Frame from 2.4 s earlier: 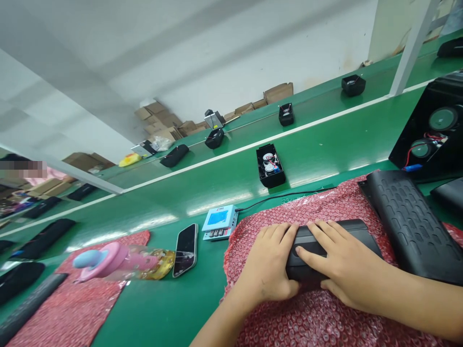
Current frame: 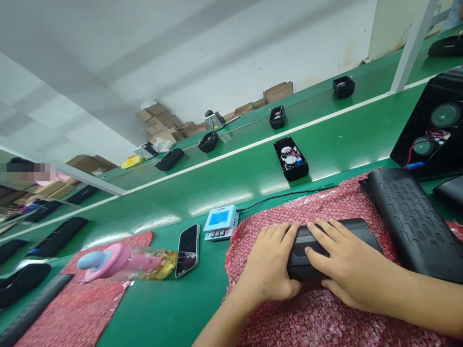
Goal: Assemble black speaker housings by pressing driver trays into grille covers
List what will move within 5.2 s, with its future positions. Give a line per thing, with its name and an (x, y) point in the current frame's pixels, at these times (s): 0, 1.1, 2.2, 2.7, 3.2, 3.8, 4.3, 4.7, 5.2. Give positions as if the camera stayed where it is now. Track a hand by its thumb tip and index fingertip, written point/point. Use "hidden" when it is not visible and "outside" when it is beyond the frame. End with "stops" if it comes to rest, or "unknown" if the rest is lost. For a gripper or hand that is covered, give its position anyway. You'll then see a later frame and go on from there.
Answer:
closed black speaker with grille cover: (324, 250) (322, 248) (316, 204) (276, 147) (279, 157) (286, 156) stops
open black tray with two speaker drivers: (291, 158) (291, 158) (291, 158) (291, 158) (291, 158) (305, 162) hidden hidden (293, 289)
left hand: (294, 279)/(300, 229) (297, 279)/(301, 228) (355, 322)/(365, 304) unknown
right hand: (322, 278)/(308, 255) (327, 278)/(318, 257) (327, 218)/(286, 229) (264, 167)/(254, 148) (265, 165)/(266, 158) (312, 145)/(321, 146) (351, 174)/(354, 184) (291, 248)/(299, 265) (360, 300)/(342, 285)

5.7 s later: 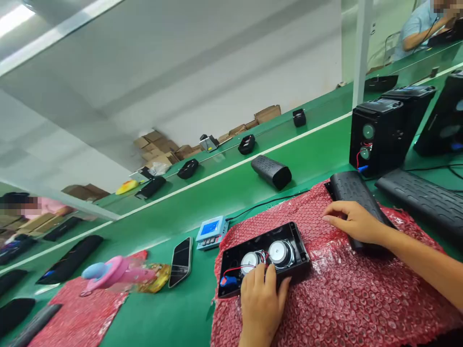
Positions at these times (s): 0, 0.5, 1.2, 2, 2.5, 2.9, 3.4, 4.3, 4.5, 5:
open black tray with two speaker drivers: (263, 259) (267, 251) (270, 254) (293, 265) (300, 276) (295, 278) (299, 282) stops
left hand: (283, 274)/(274, 267) (292, 260)/(272, 268) (296, 270)/(275, 276) (311, 288)/(298, 288) (287, 303)/(229, 298) (283, 303)/(241, 292) (282, 309)/(242, 301) (282, 306)/(243, 297) stops
right hand: (328, 217)/(325, 220) (337, 219)/(335, 225) (334, 225)/(335, 229) (333, 228)/(334, 229) (335, 251)/(320, 228) (352, 279)/(318, 235) (351, 277)/(321, 247) (352, 279)/(322, 246) (350, 279)/(321, 246) (355, 286)/(321, 244)

